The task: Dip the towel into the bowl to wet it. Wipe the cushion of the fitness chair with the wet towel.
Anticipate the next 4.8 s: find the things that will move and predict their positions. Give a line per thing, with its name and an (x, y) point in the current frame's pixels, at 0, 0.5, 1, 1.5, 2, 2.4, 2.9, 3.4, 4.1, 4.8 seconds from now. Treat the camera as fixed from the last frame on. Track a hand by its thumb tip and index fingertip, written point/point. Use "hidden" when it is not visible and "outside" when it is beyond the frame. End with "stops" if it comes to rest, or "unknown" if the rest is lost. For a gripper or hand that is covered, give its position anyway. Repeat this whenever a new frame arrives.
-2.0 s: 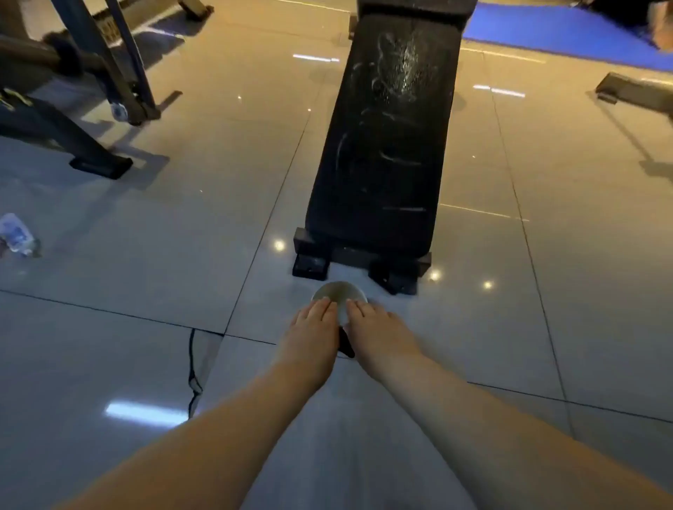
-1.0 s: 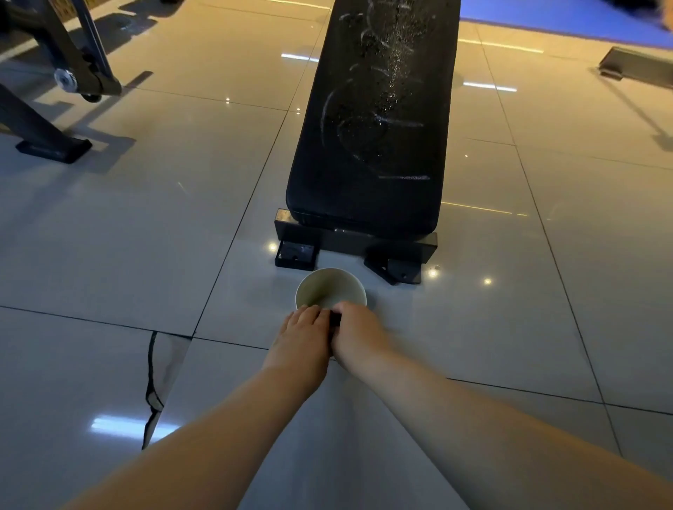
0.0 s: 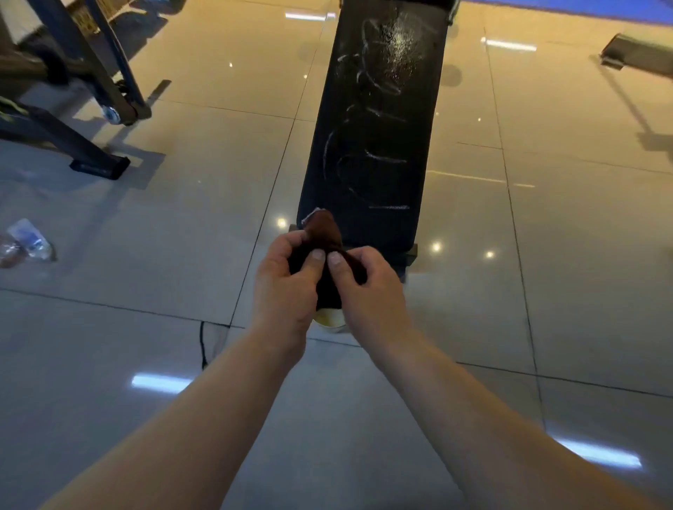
dark brown towel: (327, 258) hidden hidden hidden hidden hidden outside outside outside outside

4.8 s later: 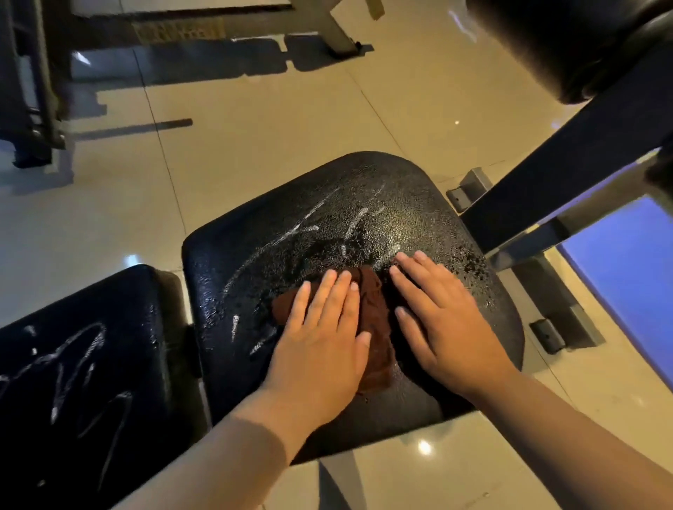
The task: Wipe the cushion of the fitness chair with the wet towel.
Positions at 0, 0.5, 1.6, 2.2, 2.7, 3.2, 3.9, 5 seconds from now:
dark brown towel: (342, 324) (365, 316) (367, 278) (369, 284) (359, 234) (356, 205) (388, 218) (391, 193)
left hand: (362, 334)/(346, 289) (383, 327)/(376, 287) (403, 282)/(401, 240) (382, 290)/(384, 244) (366, 235)/(358, 197) (385, 205)/(375, 172) (387, 219)/(391, 186) (420, 197)/(422, 168)
right hand: (399, 310)/(393, 269) (410, 298)/(407, 252) (425, 284)/(426, 244) (417, 277)/(423, 239) (417, 276)/(428, 234) (422, 275)/(436, 231) (420, 273)/(436, 228) (423, 271)/(430, 234)

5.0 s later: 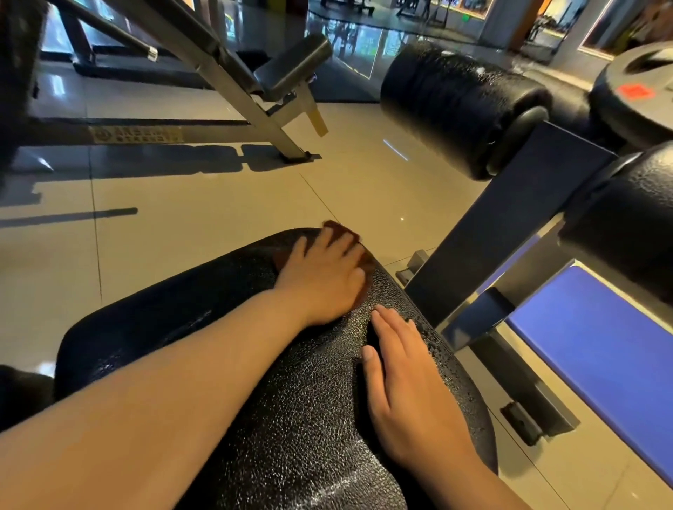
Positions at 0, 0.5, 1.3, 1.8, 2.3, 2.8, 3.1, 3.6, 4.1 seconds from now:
dark brown towel: (331, 263) (337, 285) (338, 271) (344, 321) (363, 405) (370, 410) (374, 394) (371, 442) (347, 410)
left hand: (360, 266)/(360, 238) (366, 298)/(372, 265) (366, 279)/(368, 248) (365, 341)/(381, 300) (396, 429)/(412, 369) (387, 437)/(396, 373) (415, 415)/(414, 354) (390, 469)/(409, 401) (366, 429)/(379, 367)
right hand: (364, 343)/(371, 301) (363, 346)/(367, 304) (369, 343)/(372, 303) (372, 346)/(396, 302) (426, 357)/(420, 318) (422, 371)/(420, 323) (425, 371)/(422, 323) (431, 377)/(420, 330) (435, 374)/(421, 327)

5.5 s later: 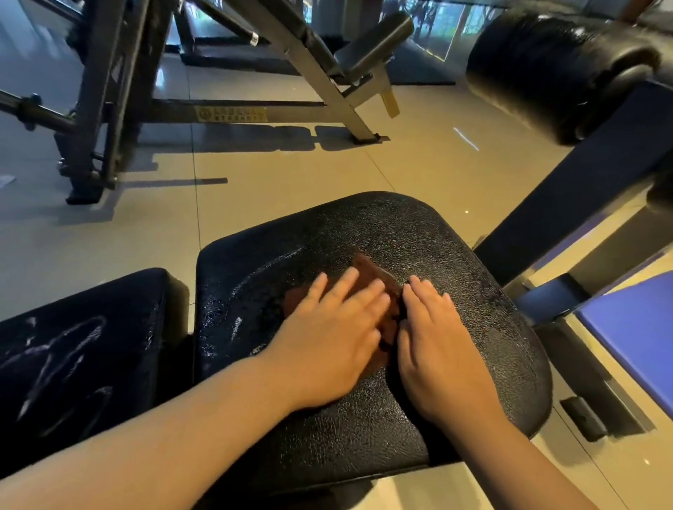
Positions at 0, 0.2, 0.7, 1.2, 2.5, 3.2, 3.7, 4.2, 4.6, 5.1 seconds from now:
dark brown towel: (349, 313) (325, 314) (306, 289) (292, 333) (304, 294) (279, 245) (308, 234) (366, 235) (382, 274) (387, 218)
left hand: (378, 327)/(390, 284) (333, 322)/(350, 282) (324, 296)/(332, 258) (318, 348)/(339, 304) (320, 305)/(337, 269) (309, 252)/(297, 223) (342, 243)/(335, 215) (381, 248)/(390, 223) (399, 284)/(410, 252) (418, 222)/(411, 199)
right hand: (400, 322)/(401, 282) (400, 319)/(401, 280) (365, 300)/(381, 263) (351, 308)/(377, 265) (349, 309)/(377, 263) (347, 306)/(376, 260) (347, 305)/(379, 255) (352, 305)/(379, 256) (421, 307)/(425, 264) (442, 298)/(446, 261)

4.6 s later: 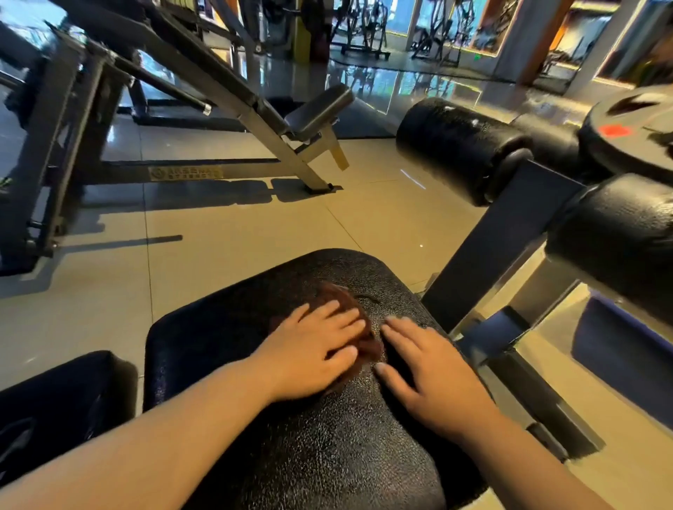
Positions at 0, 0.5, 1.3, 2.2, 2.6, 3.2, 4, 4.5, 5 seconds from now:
dark brown towel: (336, 333) (340, 275) (384, 298) (334, 392) (382, 423) (427, 387) (288, 426) (242, 405) (193, 465)
left hand: (353, 343)/(362, 309) (367, 277)/(359, 254) (413, 310)/(412, 285) (341, 404)/(346, 355) (348, 409)/(357, 355) (285, 451)/(320, 404) outside outside/(177, 476) outside/(138, 454)
right hand: (374, 365)/(376, 319) (393, 354)/(394, 316) (447, 336)/(435, 309) (405, 446)/(396, 397) (392, 455)/(391, 405) (435, 406)/(430, 369) (309, 444)/(288, 402) (243, 435)/(241, 394) outside/(169, 483)

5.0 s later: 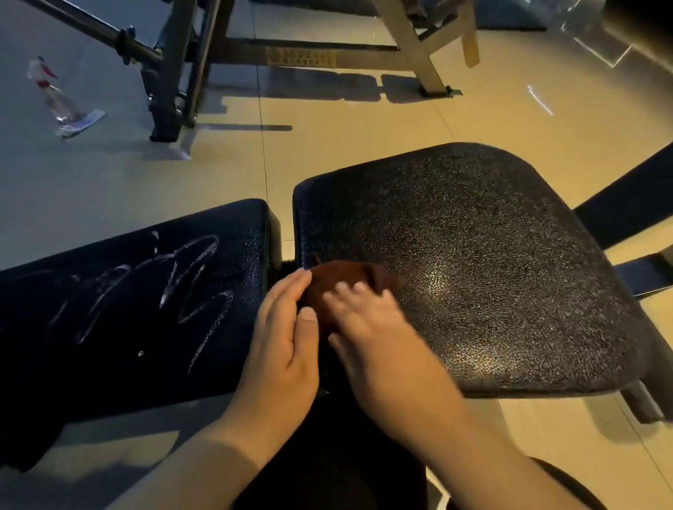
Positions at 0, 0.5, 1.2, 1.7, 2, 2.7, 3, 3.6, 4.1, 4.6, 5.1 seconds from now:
dark brown towel: (347, 292) (350, 318) (385, 285) (379, 278) (406, 281) (397, 284) (377, 257) (377, 185) (427, 204) (450, 191) (486, 217)
left hand: (307, 307)/(311, 270) (314, 334)/(307, 287) (318, 331)/(313, 284) (331, 334)/(325, 285) (342, 320)/(339, 274) (416, 302)/(397, 255) (360, 256)/(346, 211) (400, 207)/(399, 188) (430, 215)/(438, 189) (451, 204)/(459, 183) (477, 221)/(503, 209)
right hand: (334, 341)/(325, 301) (339, 376)/(331, 337) (385, 321)/(380, 280) (356, 306)/(360, 259) (414, 304)/(411, 273) (425, 290)/(403, 260) (466, 279)/(464, 241) (463, 275)/(463, 237) (464, 274)/(465, 232) (464, 274)/(472, 230) (471, 269)/(500, 222)

